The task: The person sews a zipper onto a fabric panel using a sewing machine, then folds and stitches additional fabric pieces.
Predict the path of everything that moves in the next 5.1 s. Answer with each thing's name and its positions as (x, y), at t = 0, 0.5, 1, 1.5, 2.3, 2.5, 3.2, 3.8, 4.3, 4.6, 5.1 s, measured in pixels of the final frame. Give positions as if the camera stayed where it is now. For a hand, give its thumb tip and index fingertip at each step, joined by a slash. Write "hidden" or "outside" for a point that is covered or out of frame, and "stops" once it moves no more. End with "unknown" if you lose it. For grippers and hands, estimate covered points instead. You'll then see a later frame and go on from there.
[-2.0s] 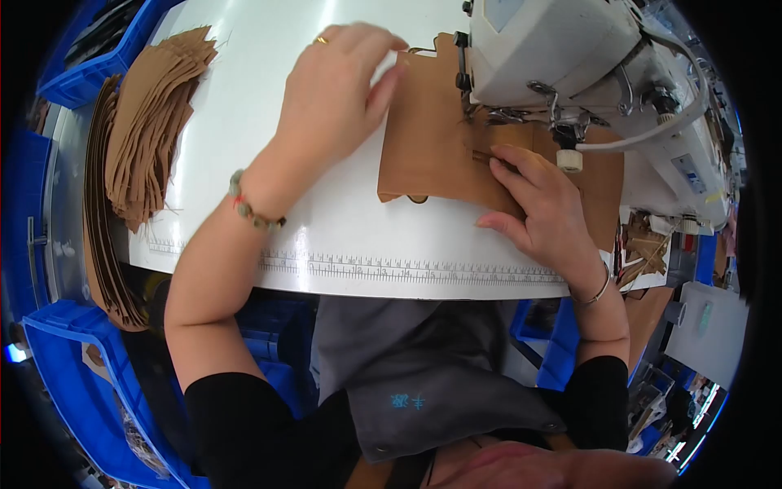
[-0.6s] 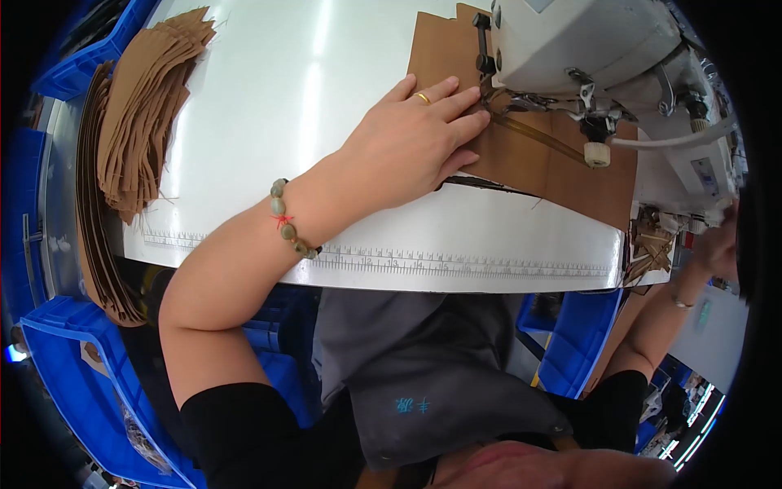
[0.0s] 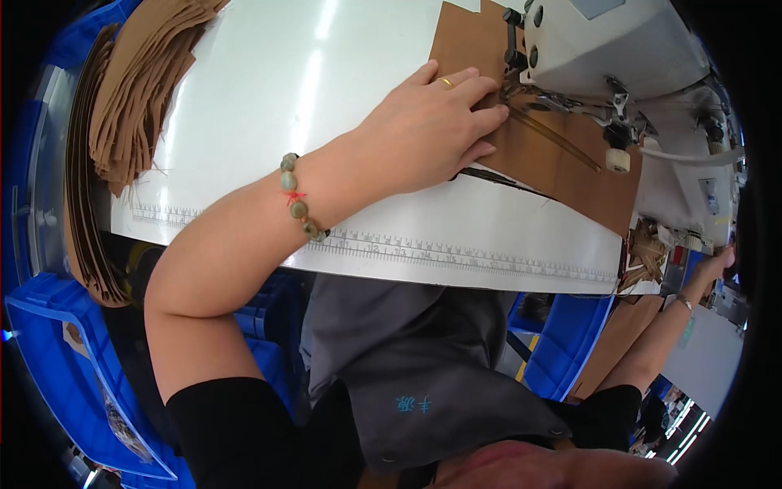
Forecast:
brown fabric panel with gold zipper: (544, 137) (543, 137) (549, 134) (573, 142) (576, 140) (577, 141) (577, 141) (513, 222) (519, 218) stops
left hand: (488, 143)/(502, 110) (485, 141)/(500, 112) (487, 154)/(503, 124) (484, 152)/(505, 122) (484, 141)/(500, 117) (487, 141)/(500, 116) (486, 134)/(498, 113) (480, 176)/(501, 119) (479, 189)/(499, 124) stops
right hand: (727, 243)/(724, 233) (726, 246)/(723, 233) (719, 255)/(719, 243) (526, 165)/(533, 132) (520, 156)/(522, 123) (521, 155)/(521, 122) (521, 153)/(523, 119) (492, 197)/(510, 144) (513, 194)/(534, 143) (502, 202)/(522, 141) (495, 213)/(514, 137)

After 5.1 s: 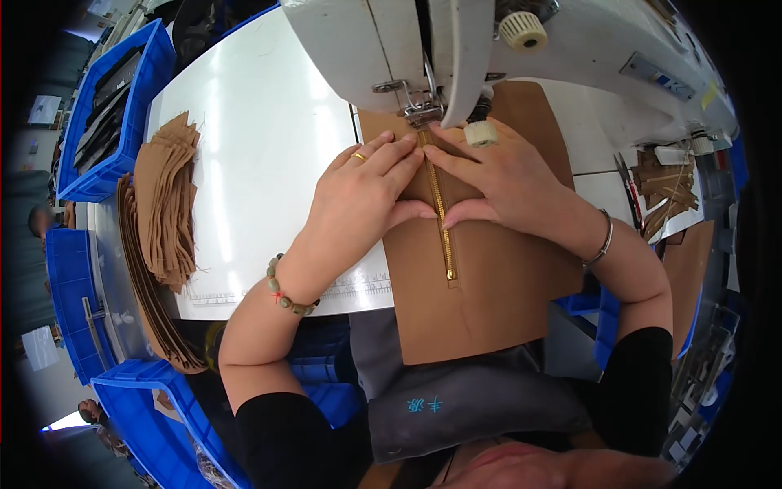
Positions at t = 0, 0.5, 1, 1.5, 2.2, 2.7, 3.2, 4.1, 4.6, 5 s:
brown fabric panel with gold zipper: (467, 220) (464, 220) (465, 213) (463, 216) (472, 219) (494, 202) (495, 201) (497, 195) (493, 210) (486, 209)
left hand: (425, 213)/(415, 151) (407, 189)/(398, 139) (400, 325)/(418, 300) (411, 290)/(421, 272) (442, 292)/(436, 286) (442, 291)/(435, 289) (440, 289)/(433, 293) (439, 300)/(436, 288) (431, 302)/(439, 276) (439, 305)/(434, 287)
right hand: (447, 225)/(433, 151) (453, 279)/(445, 209) (484, 326)/(453, 296) (491, 320)/(461, 294) (621, 166)/(599, 142) (542, 222)/(518, 202) (539, 174)/(517, 152) (504, 109)/(489, 85) (519, 252)/(505, 202) (589, 219)/(588, 159)

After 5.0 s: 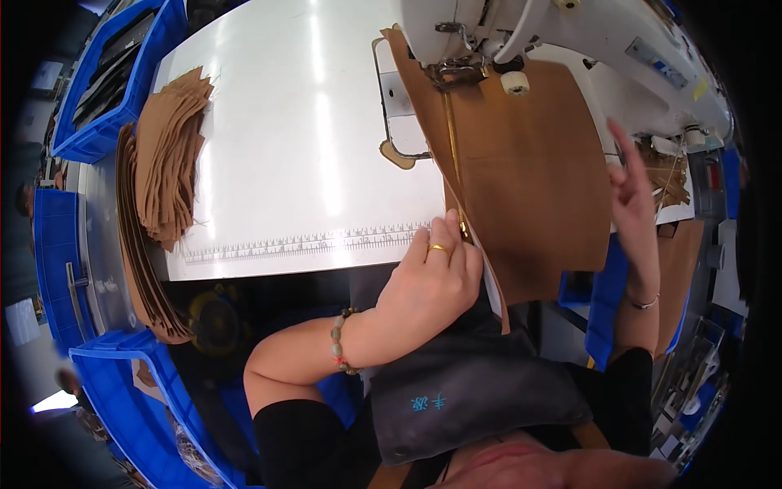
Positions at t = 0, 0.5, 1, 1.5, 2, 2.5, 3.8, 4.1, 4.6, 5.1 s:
brown fabric panel with gold zipper: (503, 169) (480, 179) (480, 174) (480, 172) (479, 160) (482, 139) (476, 109) (472, 101) stops
left hand: (454, 262)/(450, 243) (420, 282)/(440, 254) (448, 234)/(451, 172) (456, 247)/(450, 163) (452, 227)/(454, 148) (451, 176)/(441, 101) (449, 175)/(441, 120) (448, 149)/(435, 97) (450, 168)/(441, 112) (452, 156)/(439, 101)
right hand: (595, 186)/(594, 135) (466, 274)/(458, 239) (488, 260)/(479, 223) (478, 243)/(470, 173) (477, 225)/(469, 155) (465, 172)/(456, 113) (469, 164)/(458, 127) (465, 138)/(453, 110) (468, 136)/(462, 107) (464, 138)/(460, 103)

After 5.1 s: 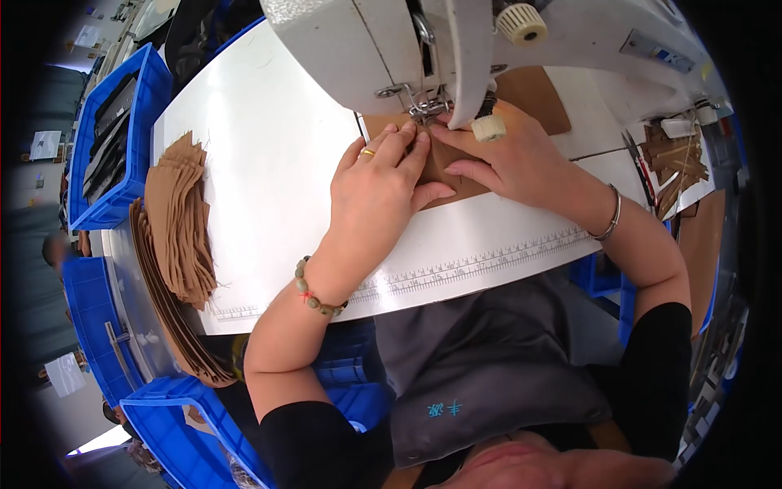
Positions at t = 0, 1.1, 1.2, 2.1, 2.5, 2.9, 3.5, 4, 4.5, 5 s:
brown fabric panel with gold zipper: (455, 128) (456, 128) (457, 129) (460, 126) (461, 126) (460, 127) (464, 122) (499, 153) (497, 164) (501, 167)
left hand: (446, 193)/(422, 136) (439, 182)/(418, 131) (439, 180)/(419, 130) (447, 183)/(422, 131) (448, 184)/(421, 133) (446, 179)/(421, 128) (485, 189)/(469, 131) (470, 278)/(458, 216) (447, 217)/(416, 143) (446, 211)/(416, 139)
right hand: (455, 171)/(445, 134) (452, 162)/(448, 136) (475, 166)/(473, 136) unknown

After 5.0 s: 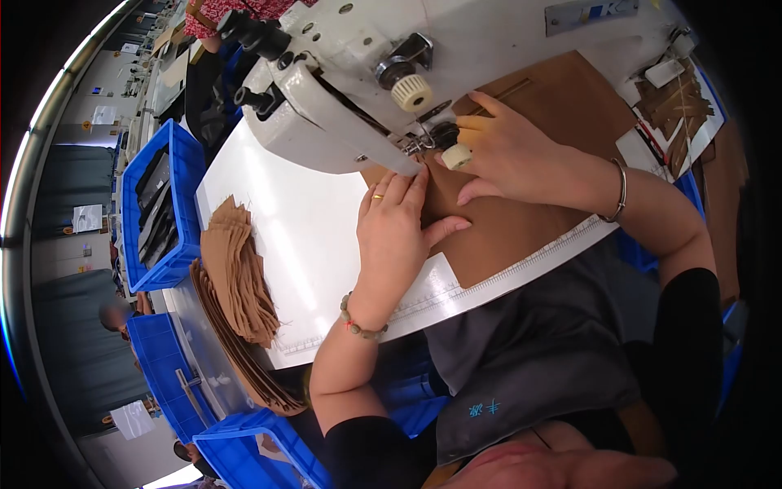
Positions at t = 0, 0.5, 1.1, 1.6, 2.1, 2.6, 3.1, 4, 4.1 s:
brown fabric panel with gold zipper: (503, 174) (502, 170) (497, 169) (500, 163) (507, 140) (511, 143) (514, 144) (509, 251) (509, 251)
red-handled thread snips: (650, 143) (650, 143) (650, 143) (650, 143) (650, 143) (650, 143) (650, 143) (492, 193) (469, 205)
left hand: (463, 226)/(421, 169) (462, 225)/(419, 166) (460, 220)/(417, 164) (462, 223)/(416, 166) (448, 207)/(417, 159) (441, 191)/(425, 155) (459, 221)/(448, 186) (495, 328)/(486, 292) (496, 328)/(487, 292)
right hand: (462, 202)/(445, 158) (460, 197)/(443, 154) (457, 98)/(468, 95) (465, 120)/(491, 114) (447, 278)/(435, 246) (338, 278)/(328, 201) (438, 287)/(411, 265) (502, 199)/(498, 185) (475, 215)/(472, 204)

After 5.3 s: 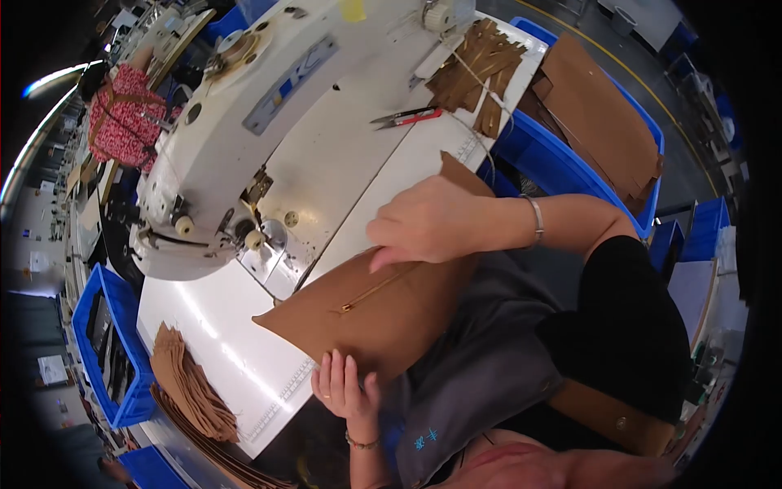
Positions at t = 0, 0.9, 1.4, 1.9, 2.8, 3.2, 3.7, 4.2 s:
brown fabric panel with gold zipper: (385, 300) (647, 134) (647, 134) (647, 134) hidden hidden hidden hidden
stack of frayed brown fabric pieces: (189, 385) (189, 385) (189, 385) (189, 385) (189, 382) (180, 363) (175, 337) (177, 338)
right hand: (374, 265)/(390, 232) (561, 53)/(564, 41) unknown

